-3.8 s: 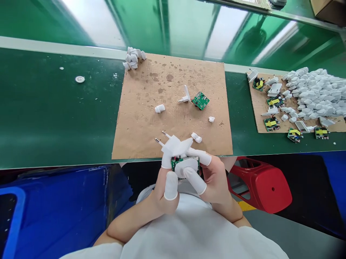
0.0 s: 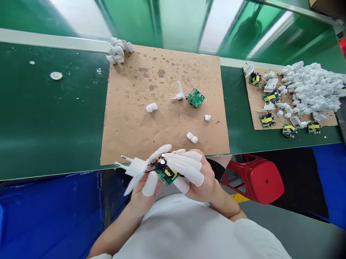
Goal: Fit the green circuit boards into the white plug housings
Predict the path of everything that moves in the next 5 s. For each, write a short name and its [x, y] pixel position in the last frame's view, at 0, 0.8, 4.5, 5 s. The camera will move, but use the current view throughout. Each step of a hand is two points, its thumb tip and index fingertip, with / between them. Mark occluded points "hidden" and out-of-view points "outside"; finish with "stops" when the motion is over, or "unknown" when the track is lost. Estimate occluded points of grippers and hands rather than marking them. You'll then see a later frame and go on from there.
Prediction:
green circuit board with white plug: [164, 170] [155, 149] [178, 166] [173, 173]
left hand: [153, 166]/[166, 156] [149, 146]/[154, 136] unknown
right hand: [176, 177]/[164, 164] [195, 134]/[190, 131] [180, 193]/[179, 165] [172, 198]/[173, 170]

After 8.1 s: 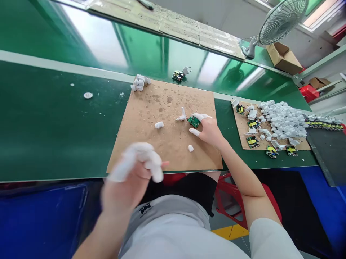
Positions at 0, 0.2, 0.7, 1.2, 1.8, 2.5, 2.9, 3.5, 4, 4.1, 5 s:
green circuit board with white plug: [194, 121] [196, 120] [174, 158] [177, 161] [188, 169] [184, 170] [185, 171] stops
white putty lump: [191, 148] [191, 148] [191, 147] [190, 156] [189, 172] [185, 172] [185, 175] [190, 175] [190, 175] [191, 175] [187, 174]
left hand: [150, 157]/[158, 154] [181, 163]/[183, 159] [167, 153]/[170, 151] [174, 156]/[176, 156] [193, 177]/[190, 166] [186, 170]/[183, 159] [182, 170]/[190, 166] [184, 175]/[188, 160] [187, 171]/[192, 164] [188, 170]/[194, 166] [190, 175]/[192, 161]
right hand: [191, 128]/[192, 115] [193, 129]/[195, 112] [191, 151]/[189, 142] [184, 170]/[180, 166] [186, 173]/[190, 162] [185, 167]/[187, 164] [187, 168]/[188, 165] [183, 181]/[187, 167] [191, 179]/[191, 164] [193, 182]/[191, 163] [195, 172]/[192, 163]

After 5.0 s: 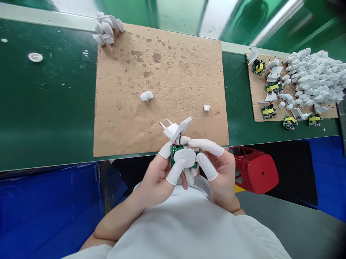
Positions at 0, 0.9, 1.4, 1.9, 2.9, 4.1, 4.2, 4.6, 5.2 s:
left hand: [188, 159]/[191, 141] [184, 160]/[190, 136] [178, 160]/[189, 139] [177, 156]/[187, 135] [178, 159]/[189, 145] [181, 166]/[192, 150] [181, 165]/[190, 147] [175, 160]/[186, 143] [184, 167]/[188, 138]
right hand: [195, 155]/[190, 145] [184, 164]/[187, 144] [184, 163]/[185, 149] [186, 157]/[185, 152] [184, 157]/[183, 153] [183, 175]/[180, 151] [180, 174]/[179, 154] [182, 170]/[176, 147] [187, 168]/[178, 145]

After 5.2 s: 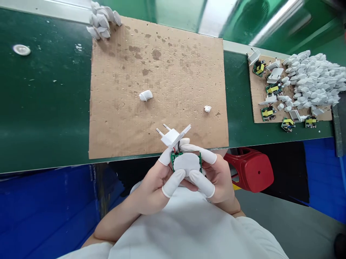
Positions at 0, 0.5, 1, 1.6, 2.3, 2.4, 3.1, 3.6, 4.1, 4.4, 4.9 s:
green circuit board with white plug: [185, 159] [179, 156] [146, 152] [116, 157] [132, 149] [132, 148] [155, 148] [163, 154] [170, 163] [174, 161] [176, 162]
white putty lump: [145, 96] [145, 96] [145, 96] [148, 90] [174, 113] stops
left hand: [185, 171]/[191, 143] [174, 153]/[187, 141] [134, 148]/[150, 135] [97, 159]/[116, 137] [117, 148]/[129, 132] [116, 149]/[130, 132] [157, 155]/[155, 137] [171, 158]/[160, 145] [167, 161]/[154, 157] [167, 162]/[172, 152] [162, 160]/[166, 156]
right hand: [189, 172]/[179, 148] [183, 172]/[172, 145] [163, 157]/[139, 147] [158, 92]/[154, 95] [178, 114]/[177, 119] [181, 112]/[179, 119] [166, 157]/[159, 158] [164, 164]/[171, 161] [168, 180]/[165, 156] [173, 180]/[171, 154] [167, 178]/[168, 168]

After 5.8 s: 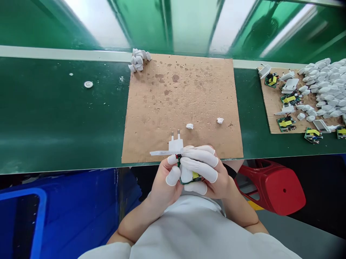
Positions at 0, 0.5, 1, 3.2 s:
green circuit board with white plug: [189, 170] [197, 142] [227, 41] hidden
left hand: [180, 167]/[185, 158] [174, 166]/[197, 155] [129, 162]/[148, 151] [86, 180]/[81, 183]
right hand: [190, 189]/[180, 163] [204, 141]/[190, 127] [206, 48]/[217, 45] unknown

